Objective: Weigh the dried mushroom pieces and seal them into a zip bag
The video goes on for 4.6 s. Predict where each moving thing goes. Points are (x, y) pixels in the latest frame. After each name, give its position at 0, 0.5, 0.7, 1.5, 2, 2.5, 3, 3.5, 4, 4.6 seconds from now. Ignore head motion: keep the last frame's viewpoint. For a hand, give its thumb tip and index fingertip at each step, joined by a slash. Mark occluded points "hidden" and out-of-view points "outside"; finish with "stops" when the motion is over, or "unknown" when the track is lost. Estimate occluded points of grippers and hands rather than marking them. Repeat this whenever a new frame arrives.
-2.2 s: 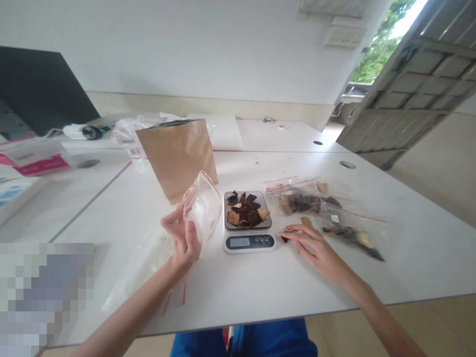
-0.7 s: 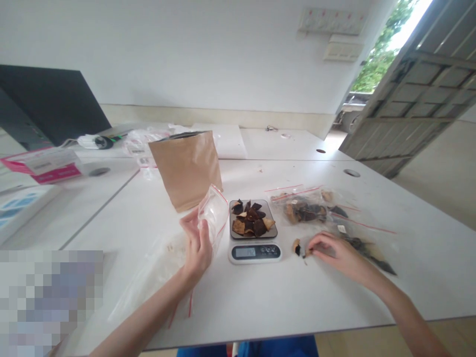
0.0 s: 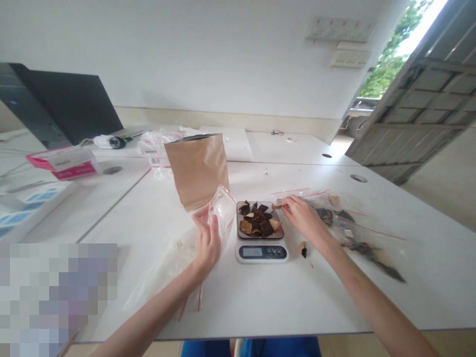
clear zip bag with red seal: (222, 213) (223, 213) (223, 211) (235, 223) (244, 233) (225, 216) (222, 216) (220, 214) (224, 217) (221, 219)
heap of dried mushroom pieces: (259, 221) (259, 221) (259, 221) (259, 221) (259, 221) (259, 221) (257, 224) (265, 215) (251, 197) (220, 224)
single dark dried piece: (303, 249) (303, 249) (303, 249) (315, 243) (306, 240) stops
right hand: (285, 208)/(278, 209) (293, 205)/(287, 212) (305, 219)/(299, 226) (306, 243)/(303, 237) (260, 218)/(261, 222) (291, 214)/(284, 206) (250, 232)/(254, 212) (261, 212)/(261, 212) (245, 176)/(245, 186) (227, 182)/(216, 187)

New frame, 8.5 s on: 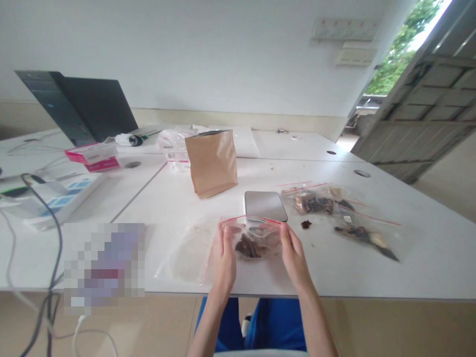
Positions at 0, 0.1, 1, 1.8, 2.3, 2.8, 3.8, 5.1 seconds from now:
clear zip bag with red seal: (253, 241) (255, 241) (262, 243) (265, 244) (265, 243) (264, 243) (261, 244) (263, 253)
heap of dried mushroom pieces: (251, 247) (254, 247) (264, 247) (266, 248) (266, 247) (265, 247) (263, 247) (265, 257)
right hand: (282, 223)/(265, 223) (288, 222)/(272, 221) (295, 224)/(284, 231) (301, 225)/(281, 230) (297, 227)/(286, 232) (286, 231)/(285, 230) (279, 230)/(273, 229) (274, 236)/(270, 238)

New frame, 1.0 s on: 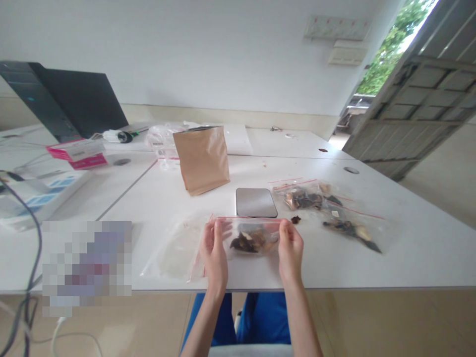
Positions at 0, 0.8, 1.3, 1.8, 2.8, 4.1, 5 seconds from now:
clear zip bag with red seal: (249, 238) (251, 239) (251, 239) (250, 240) (249, 240) (250, 247) (242, 247)
heap of dried mushroom pieces: (248, 242) (249, 243) (249, 243) (248, 243) (248, 243) (249, 249) (241, 251)
left hand: (219, 222)/(225, 221) (220, 225)/(225, 226) (225, 226)/(227, 228) (225, 226)/(229, 225) (233, 227)/(233, 223) (239, 235)/(240, 233) (230, 234)/(235, 235)
right hand: (283, 220)/(272, 227) (289, 221)/(270, 225) (284, 222)/(274, 228) (274, 226)/(273, 226) (267, 226)/(262, 225) (261, 231)/(258, 234) (248, 239)/(246, 241)

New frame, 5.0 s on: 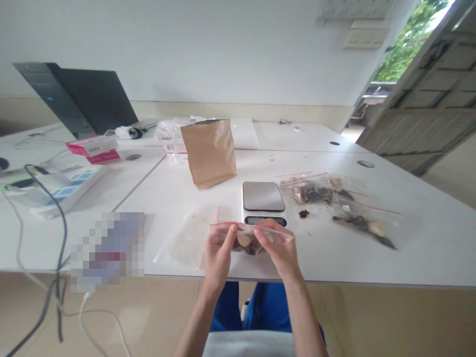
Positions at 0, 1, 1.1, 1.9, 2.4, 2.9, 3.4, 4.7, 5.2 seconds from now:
clear zip bag with red seal: (248, 239) (254, 237) (254, 237) (353, 197) (334, 206) stops
brown paper pouch: (210, 153) (210, 153) (210, 153) (210, 153) (210, 153) (210, 153) (212, 152) (224, 173) (221, 173)
heap of dried mushroom pieces: (248, 242) (254, 241) (253, 241) (356, 205) (333, 209) stops
single dark dried piece: (303, 213) (303, 213) (303, 213) (303, 213) (303, 213) (303, 213) (297, 193) hidden hidden
left hand: (237, 225)/(242, 227) (250, 226)/(249, 229) (249, 225)/(247, 229) (250, 212)/(279, 223) (231, 175)/(242, 178) (213, 128)/(209, 114) (197, 121)/(192, 128) (230, 184)/(234, 192) unknown
right hand: (255, 230)/(253, 232) (256, 225)/(255, 225) (257, 225)/(257, 229) (377, 167)/(354, 177) (307, 225)/(293, 211) (320, 212)/(301, 207) (295, 195)/(292, 193) (232, 187)/(229, 192) unknown

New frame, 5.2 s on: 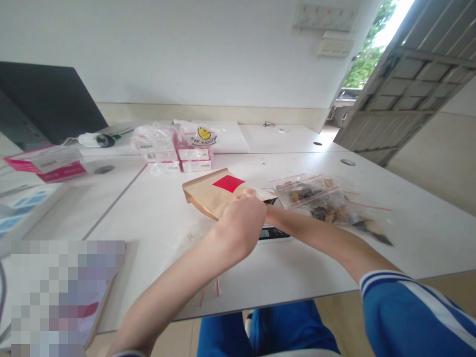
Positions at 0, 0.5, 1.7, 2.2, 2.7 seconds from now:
brown paper pouch: (216, 184) (214, 185) (218, 171) (216, 170) hidden

